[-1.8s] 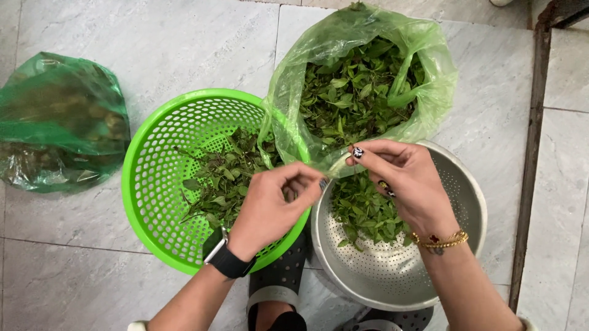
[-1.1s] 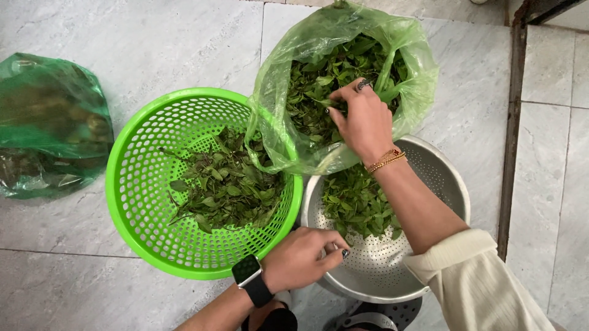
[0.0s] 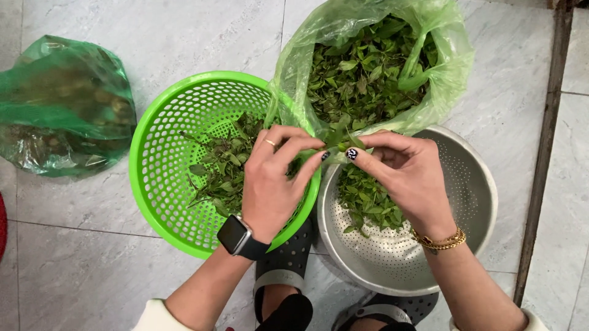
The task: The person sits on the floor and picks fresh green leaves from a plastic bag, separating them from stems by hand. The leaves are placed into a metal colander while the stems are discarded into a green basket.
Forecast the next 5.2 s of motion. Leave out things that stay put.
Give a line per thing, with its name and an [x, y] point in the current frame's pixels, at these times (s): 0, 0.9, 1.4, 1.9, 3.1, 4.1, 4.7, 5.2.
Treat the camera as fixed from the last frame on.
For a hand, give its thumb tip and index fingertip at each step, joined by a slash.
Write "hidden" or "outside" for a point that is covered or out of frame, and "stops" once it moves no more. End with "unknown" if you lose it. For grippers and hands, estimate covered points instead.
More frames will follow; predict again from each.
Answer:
leafy herb sprig: [339, 138] [325, 160] [355, 180] [351, 186] [369, 203] [384, 209] [386, 207] [381, 205]
left hand: [322, 153]/[320, 146] [326, 193]/[309, 170] [335, 196]/[309, 175] [313, 184]/[290, 166] [373, 247]/[364, 151] [378, 197]/[379, 194] [379, 200]/[385, 183] [364, 200]/[370, 193]
right hand: [352, 157]/[352, 146] [365, 176]/[361, 177] [381, 179]/[398, 164] [366, 187]/[368, 177] [390, 215]/[392, 207] [394, 219]/[396, 220] [393, 220]/[397, 216] [395, 218]/[397, 212]

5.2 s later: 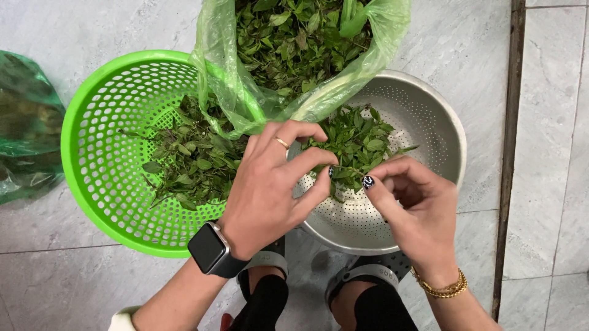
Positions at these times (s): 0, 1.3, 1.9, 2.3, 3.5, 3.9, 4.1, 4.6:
leafy herb sprig: [348, 173] [316, 167] hidden hidden hidden hidden hidden hidden
leafy herb sprig with dark stem: hidden hidden [365, 49] [366, 60] [331, 93] [316, 116] [329, 121] [308, 139]
left hand: [327, 172]/[332, 163] [334, 216]/[333, 217] [335, 204]/[344, 199] [333, 204]/[342, 201] [288, 170]/[298, 161] [250, 155]/[253, 148] [248, 157]/[252, 150] [301, 156]/[284, 135]
right hand: [367, 183]/[367, 177] [279, 173]/[274, 161] [369, 56]/[372, 50] [370, 62]/[375, 60] [343, 98]/[339, 91] [323, 130]/[312, 124] [320, 142]/[320, 143] [315, 179]/[307, 172]

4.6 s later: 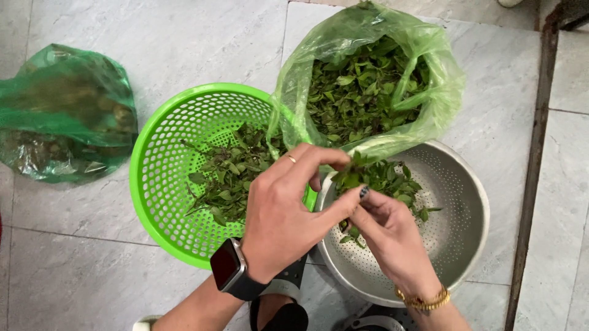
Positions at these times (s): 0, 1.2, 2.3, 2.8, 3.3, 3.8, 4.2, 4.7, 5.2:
leafy herb sprig with dark stem: [355, 175] [362, 207] [389, 214] [381, 196] [367, 192] [386, 167] hidden hidden hidden
small bunch of herb sprigs: hidden hidden hidden hidden hidden hidden hidden [356, 88] [344, 97]
left hand: [356, 187]/[347, 167] [359, 195]/[358, 201] [377, 203]/[381, 185] [364, 183]/[368, 175] [322, 148]/[324, 137] [357, 222]/[361, 217] [362, 244]/[353, 245] [357, 240]/[359, 239] [362, 241]/[364, 240]
right hand: [348, 211]/[340, 204] [375, 246]/[364, 237] [413, 227]/[418, 227] [396, 219]/[397, 212] [392, 213]/[391, 207] [403, 199]/[399, 196] [273, 193]/[269, 181] [341, 140]/[334, 85] [361, 101]/[357, 90]

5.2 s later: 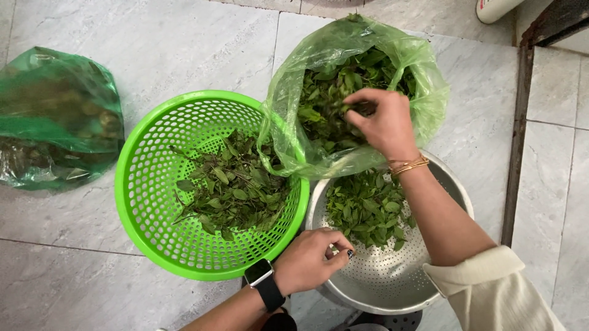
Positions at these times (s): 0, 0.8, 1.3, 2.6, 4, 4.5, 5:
herb sprig with large leaf: hidden hidden hidden [327, 111] [355, 191] [356, 200] [361, 201]
left hand: [348, 253]/[351, 252] [342, 237]/[347, 235] [341, 238]/[345, 235] [318, 121]/[318, 117] [348, 200]/[358, 169] [347, 199]/[349, 184] [347, 196]/[351, 188]
right hand: [347, 114]/[344, 104] [363, 127]/[362, 107] [341, 142]/[345, 141] [382, 132]/[376, 125] [385, 209]/[379, 202] [387, 218]/[381, 210] [386, 217]/[382, 210]

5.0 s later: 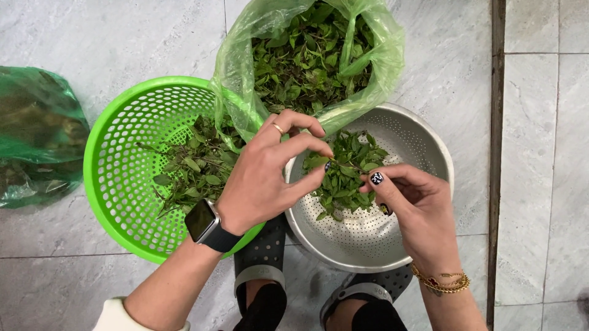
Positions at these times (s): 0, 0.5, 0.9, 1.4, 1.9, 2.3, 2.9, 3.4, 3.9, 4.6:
herb sprig with large leaf: [342, 169] [350, 176] [401, 176] [393, 180] hidden hidden hidden hidden hidden hidden
bright green herb sprig: hidden hidden hidden hidden hidden hidden [293, 89] [314, 97] [338, 156] [322, 171]
left hand: [325, 167]/[328, 157] [323, 153]/[329, 146] [316, 153]/[330, 152] [333, 197]/[333, 178] [341, 204]/[340, 222] [337, 200]/[341, 206] [332, 204]/[339, 200] [297, 164]/[310, 164] [280, 143]/[295, 142] [317, 180]/[320, 158]
right hand: [371, 181]/[367, 175] [360, 189]/[355, 180] [423, 164]/[413, 161] [395, 163]/[392, 158] [306, 92]/[306, 87] [293, 85]/[289, 79] [288, 89]/[284, 85] [317, 82]/[315, 74] [329, 137]/[318, 131] [345, 167]/[336, 156]

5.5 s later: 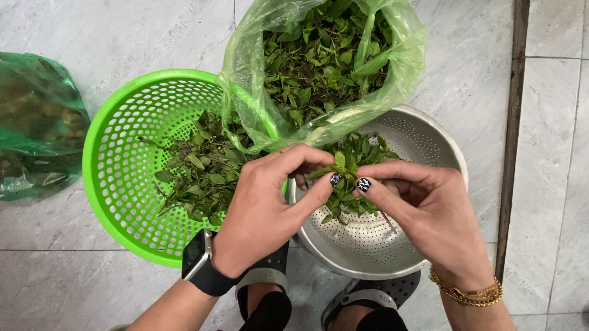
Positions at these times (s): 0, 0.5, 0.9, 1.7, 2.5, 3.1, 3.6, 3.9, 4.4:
bright green herb sprig: [346, 171] [352, 171] [350, 177] [345, 188] hidden hidden hidden hidden hidden
dark leafy herb sprig: hidden hidden hidden hidden hidden hidden [312, 103] [335, 76] [341, 73]
left hand: [333, 178]/[334, 164] [335, 188]/[339, 155] [330, 177]/[348, 155] [335, 181]/[333, 174] [329, 186]/[331, 160] [331, 188]/[334, 207] [342, 207]/[344, 216] [341, 202]/[345, 208] [289, 139]/[307, 143]
right hand: [362, 189]/[355, 172] [371, 181]/[366, 165] [365, 188]/[359, 174] [356, 196]/[347, 184] [363, 173]/[359, 158] [308, 115]/[298, 78] [314, 108]/[310, 100] [335, 75]/[329, 61] [344, 74]/[348, 59]

